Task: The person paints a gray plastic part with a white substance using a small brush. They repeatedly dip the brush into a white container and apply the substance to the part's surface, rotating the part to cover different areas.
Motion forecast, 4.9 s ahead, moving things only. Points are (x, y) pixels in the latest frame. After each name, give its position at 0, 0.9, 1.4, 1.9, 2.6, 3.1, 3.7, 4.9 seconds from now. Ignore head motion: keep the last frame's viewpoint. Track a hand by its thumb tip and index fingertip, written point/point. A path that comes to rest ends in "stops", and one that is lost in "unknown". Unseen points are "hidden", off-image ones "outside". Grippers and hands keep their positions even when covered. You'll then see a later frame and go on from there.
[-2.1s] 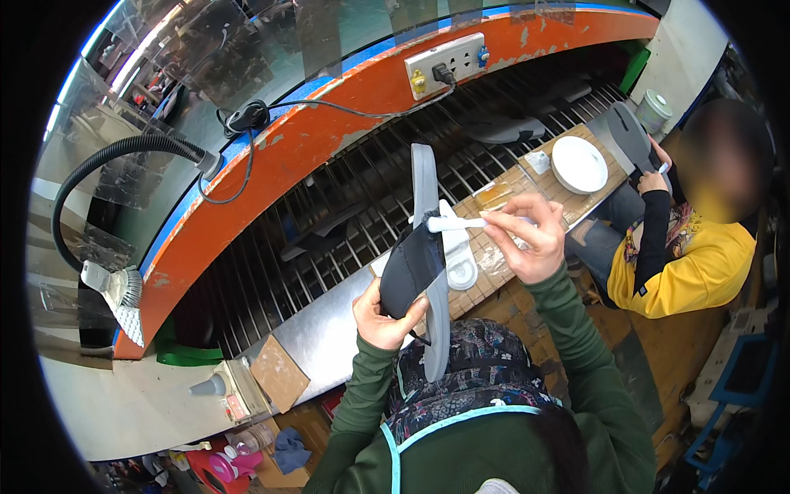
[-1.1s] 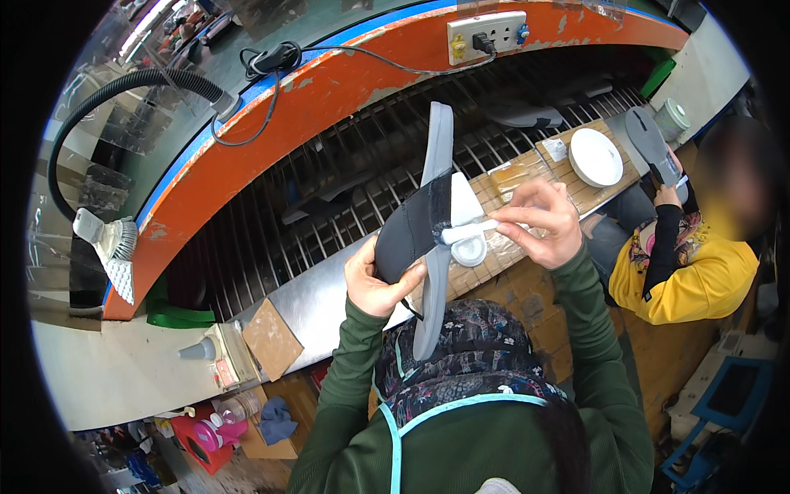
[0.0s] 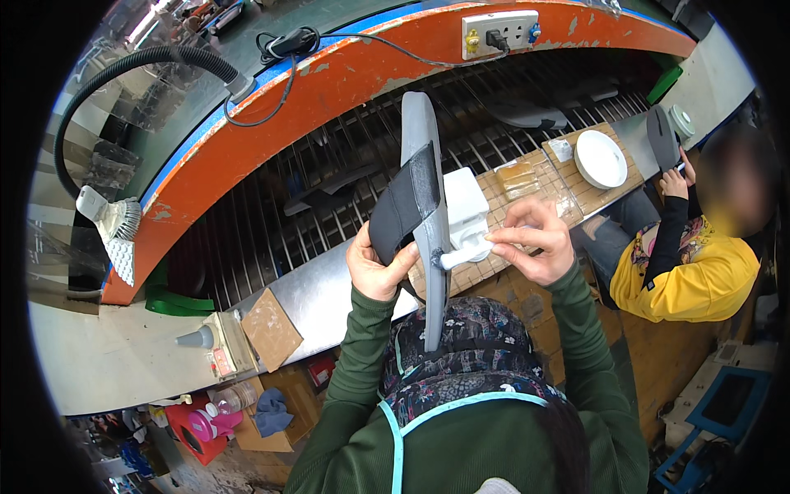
gray sandal with black strap: (420, 220) (431, 222) (427, 224) (403, 229) (397, 229) (394, 226) (394, 225) (431, 245)
small white brush: (474, 252) (492, 242) (480, 243) (483, 275) (468, 251) (474, 262) (479, 264) (461, 244)
left hand: (415, 246)/(397, 219) (419, 247)/(403, 214) (428, 252)/(400, 217) (422, 257)/(389, 236) (423, 267)/(385, 240) (415, 255)/(380, 233) (407, 238)/(375, 219) (409, 236)/(428, 239)
right hand: (493, 254)/(491, 236) (503, 242)/(501, 228) (491, 258)/(486, 249) (499, 285)/(495, 275) (487, 259)/(485, 244) (494, 268)/(490, 254) (497, 271)/(494, 257) (483, 242)/(471, 229)

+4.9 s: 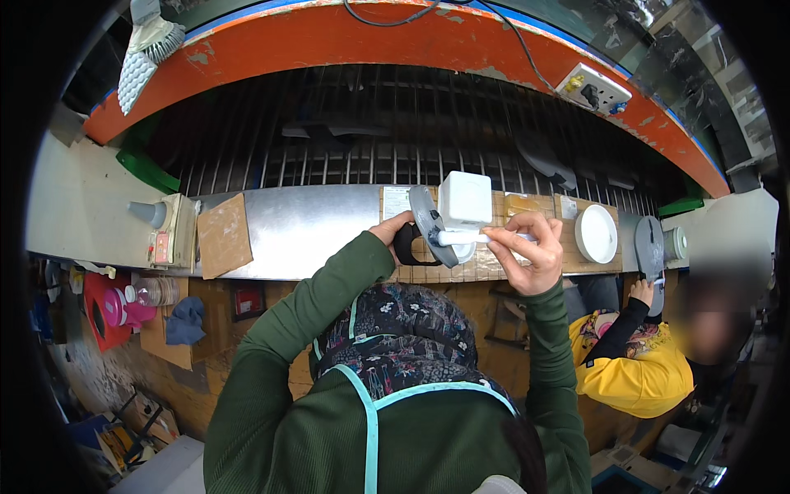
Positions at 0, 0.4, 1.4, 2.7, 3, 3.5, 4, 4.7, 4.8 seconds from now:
gray sandal with black strap: (427, 227) (424, 233) (419, 213) (302, 164) (222, 158) (196, 142) (204, 142) (217, 141) (217, 141)
small white brush: (472, 237) (470, 240) (423, 240) (371, 249) (419, 210) (402, 190) (401, 197) (425, 218) (427, 220)
left hand: (413, 209)/(426, 220) (411, 219)/(424, 229) (365, 226)/(382, 203) (293, 222)/(311, 213) (243, 185)/(254, 184) (231, 157)/(237, 162) (224, 164)/(230, 168) (243, 170)/(252, 173) (251, 165)/(260, 168)
right hand: (490, 246)/(489, 229) (490, 244)/(488, 229) (435, 268)/(438, 251) (402, 251)/(397, 235) (431, 223)/(432, 214) (410, 199)/(412, 194) (408, 204)/(409, 199) (432, 228)/(434, 222) (433, 230)/(435, 225)

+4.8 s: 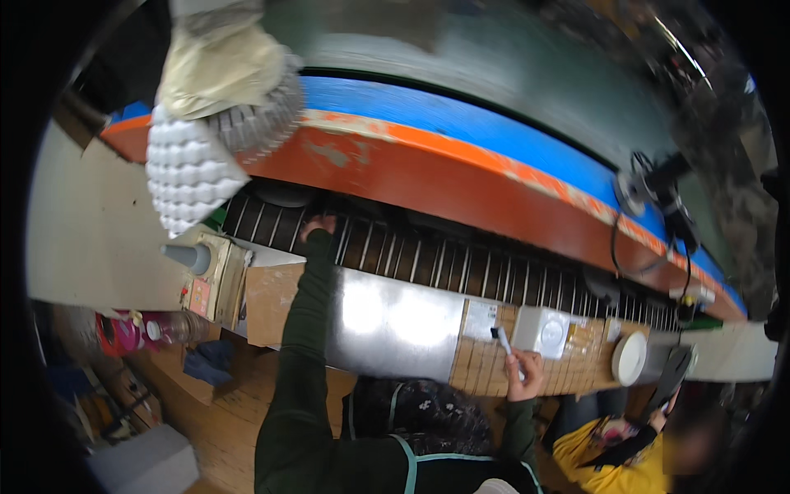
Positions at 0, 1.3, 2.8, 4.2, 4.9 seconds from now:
gray sandal with black strap: hidden (461, 332) (580, 398) (607, 444) (603, 440)
small white brush: (506, 345) (526, 366) (602, 361) (624, 371) (630, 358)
left hand: (310, 206)/(318, 210) (432, 316)/(430, 284) (498, 405)/(521, 357) (505, 434)/(545, 402) (506, 430)/(540, 397)
right hand: (510, 357)/(511, 351) (527, 372)/(528, 371) (599, 377)/(607, 368) (625, 380)/(634, 371) (631, 370)/(638, 362)

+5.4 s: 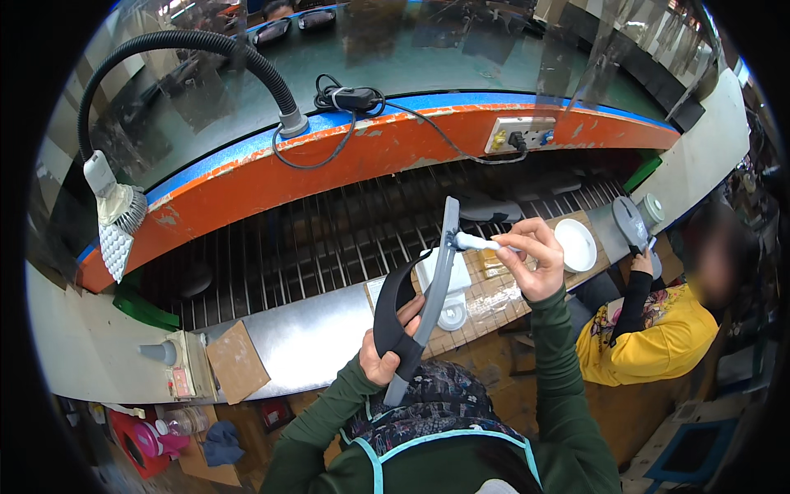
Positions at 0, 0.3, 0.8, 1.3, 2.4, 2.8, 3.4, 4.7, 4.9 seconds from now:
gray sandal with black strap: (421, 304) (419, 302) (415, 303) (412, 302) (401, 298) (404, 300) (410, 303) (413, 288) (414, 290)
small white brush: (485, 243) (479, 248) (470, 254) (459, 264) (440, 290) (451, 237) (476, 229) (445, 321) (448, 312)
left hand: (392, 356)/(420, 314) (388, 352)/(416, 307) (385, 339)/(404, 297) (381, 330)/(400, 290) (366, 313)/(387, 273) (337, 303)/(389, 274) (338, 304)/(393, 288) (376, 295)/(393, 258) (383, 300)/(398, 264)
right hand: (496, 253)/(497, 238) (490, 256)/(492, 240) (483, 261)/(484, 246) (478, 269)/(475, 255) (459, 292)/(456, 278) (462, 259)/(465, 245) (487, 250)/(494, 238) (456, 332)/(456, 322) (458, 322)/(459, 312)

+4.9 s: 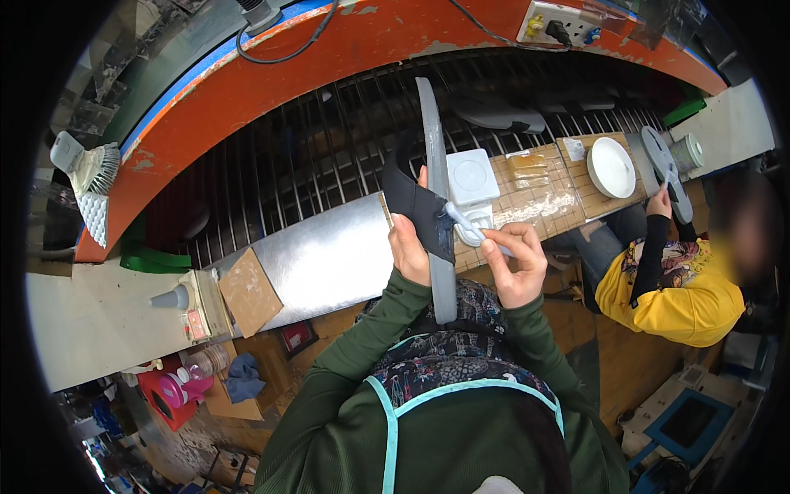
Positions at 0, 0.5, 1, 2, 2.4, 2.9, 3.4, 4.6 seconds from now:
gray sandal with black strap: (431, 201) (435, 205) (438, 203) (431, 196) (433, 200) (426, 198) (418, 211) (381, 211)
small white brush: (472, 228) (484, 202) (482, 214) (472, 242) (480, 212) (461, 243) (498, 246) (491, 266)
left hand: (392, 214)/(412, 171) (396, 213)/(424, 176) (403, 208)/(425, 170) (394, 197)/(419, 160) (393, 205)/(423, 167) (372, 190)/(414, 155) (349, 202)/(395, 176) (420, 264)/(361, 183)
right hand: (483, 242)/(484, 230) (498, 219)/(505, 203) (498, 228)/(502, 211) (496, 249)/(494, 234) (498, 226)/(499, 212) (485, 249)/(482, 235) (502, 259)/(498, 251) (500, 275)/(498, 261)

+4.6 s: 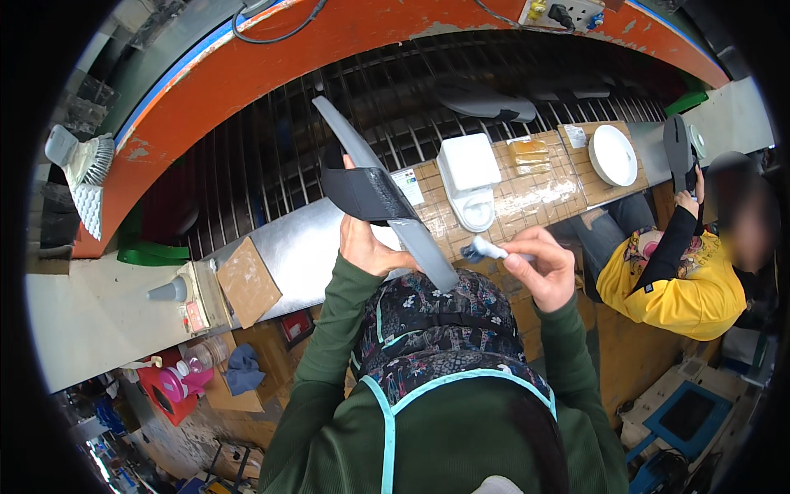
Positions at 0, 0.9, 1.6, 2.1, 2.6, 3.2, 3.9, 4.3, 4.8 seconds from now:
gray sandal with black strap: (380, 195) (389, 199) (396, 199) (399, 192) (398, 187) (402, 189) (406, 188) (414, 192) (420, 205)
small white brush: (494, 251) (461, 234) (461, 235) (470, 242) (471, 244) (470, 232) (467, 213) (463, 212) (451, 208)
left hand: (420, 250)/(360, 167) (436, 284)/(383, 176) (435, 293)/(390, 170) (434, 283)/(383, 156) (427, 266)/(382, 143) (422, 222)/(375, 144) (420, 216)/(384, 143) (408, 194)/(403, 167) (400, 188)/(429, 193)
right hand: (503, 261)/(500, 246) (482, 249)/(485, 232) (482, 243)/(482, 225) (490, 247)/(489, 230) (489, 245)/(487, 230) (486, 233)/(484, 215) (488, 215)/(484, 200) (486, 213)/(480, 196) (474, 204)/(466, 190)

